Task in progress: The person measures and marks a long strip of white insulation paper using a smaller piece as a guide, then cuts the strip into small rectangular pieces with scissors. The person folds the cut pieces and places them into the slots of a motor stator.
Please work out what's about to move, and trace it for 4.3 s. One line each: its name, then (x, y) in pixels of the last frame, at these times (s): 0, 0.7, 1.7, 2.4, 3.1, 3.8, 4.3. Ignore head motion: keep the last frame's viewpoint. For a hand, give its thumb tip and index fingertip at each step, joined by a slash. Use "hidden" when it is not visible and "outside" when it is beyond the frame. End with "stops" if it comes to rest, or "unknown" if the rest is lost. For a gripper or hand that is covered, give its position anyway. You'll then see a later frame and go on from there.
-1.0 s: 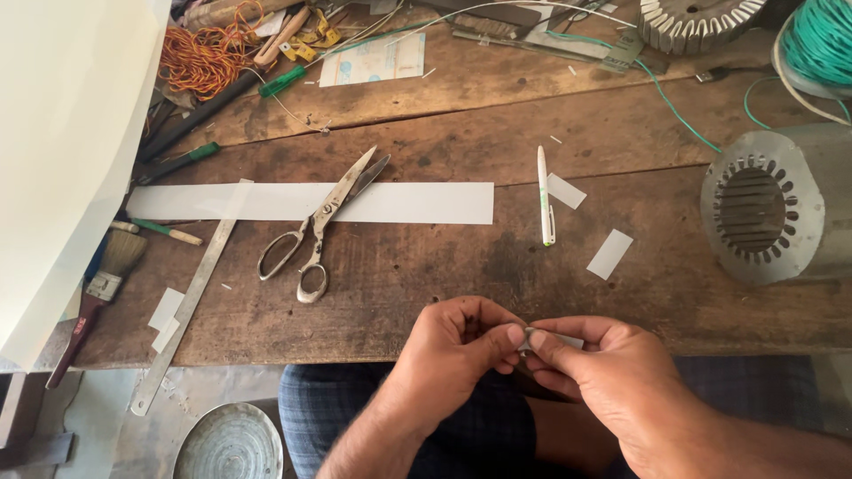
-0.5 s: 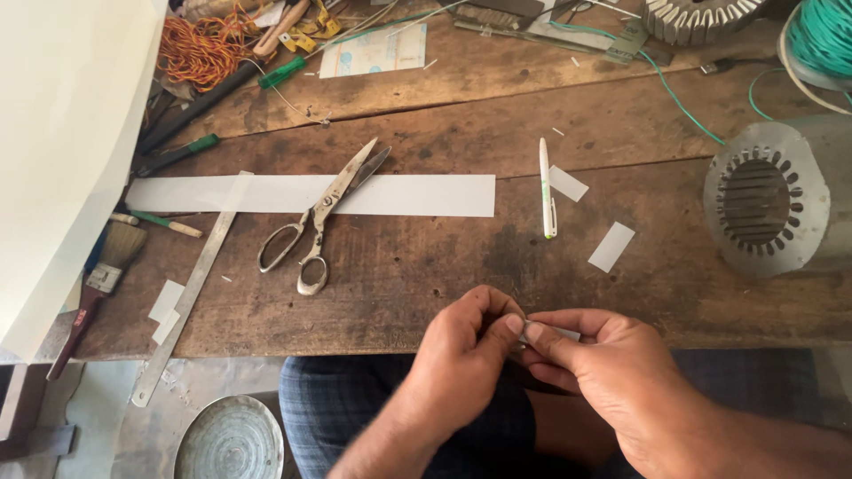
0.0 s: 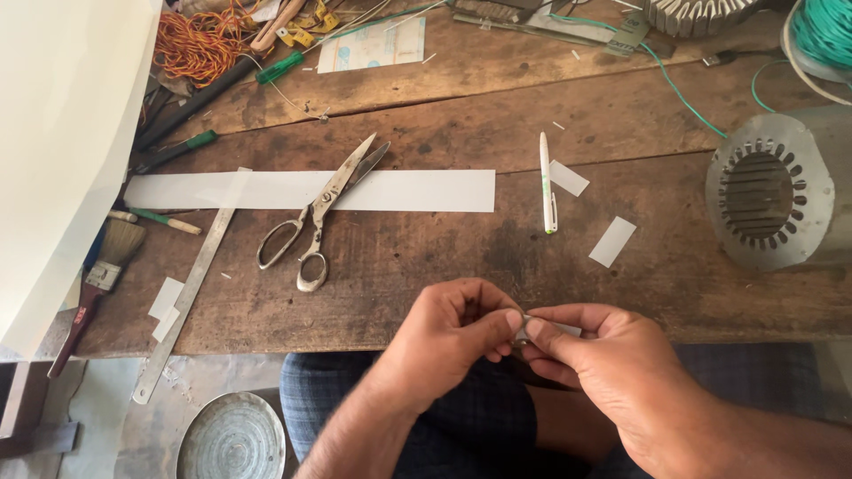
small white insulation paper piece: (551, 329) (556, 317) (562, 310) (561, 303) (535, 302) (523, 340) (524, 348)
left hand: (518, 316)/(521, 319) (521, 312)/(517, 312) (523, 312)/(521, 312) (526, 309)/(529, 307) (502, 288)/(511, 285) (528, 310)/(527, 298) (518, 297)/(509, 293)
right hand: (535, 318)/(528, 325) (541, 314)/(532, 318) (554, 306)/(542, 310) (565, 301)/(555, 305) (565, 299)/(555, 304) (542, 313)/(538, 315) (546, 328)/(545, 336)

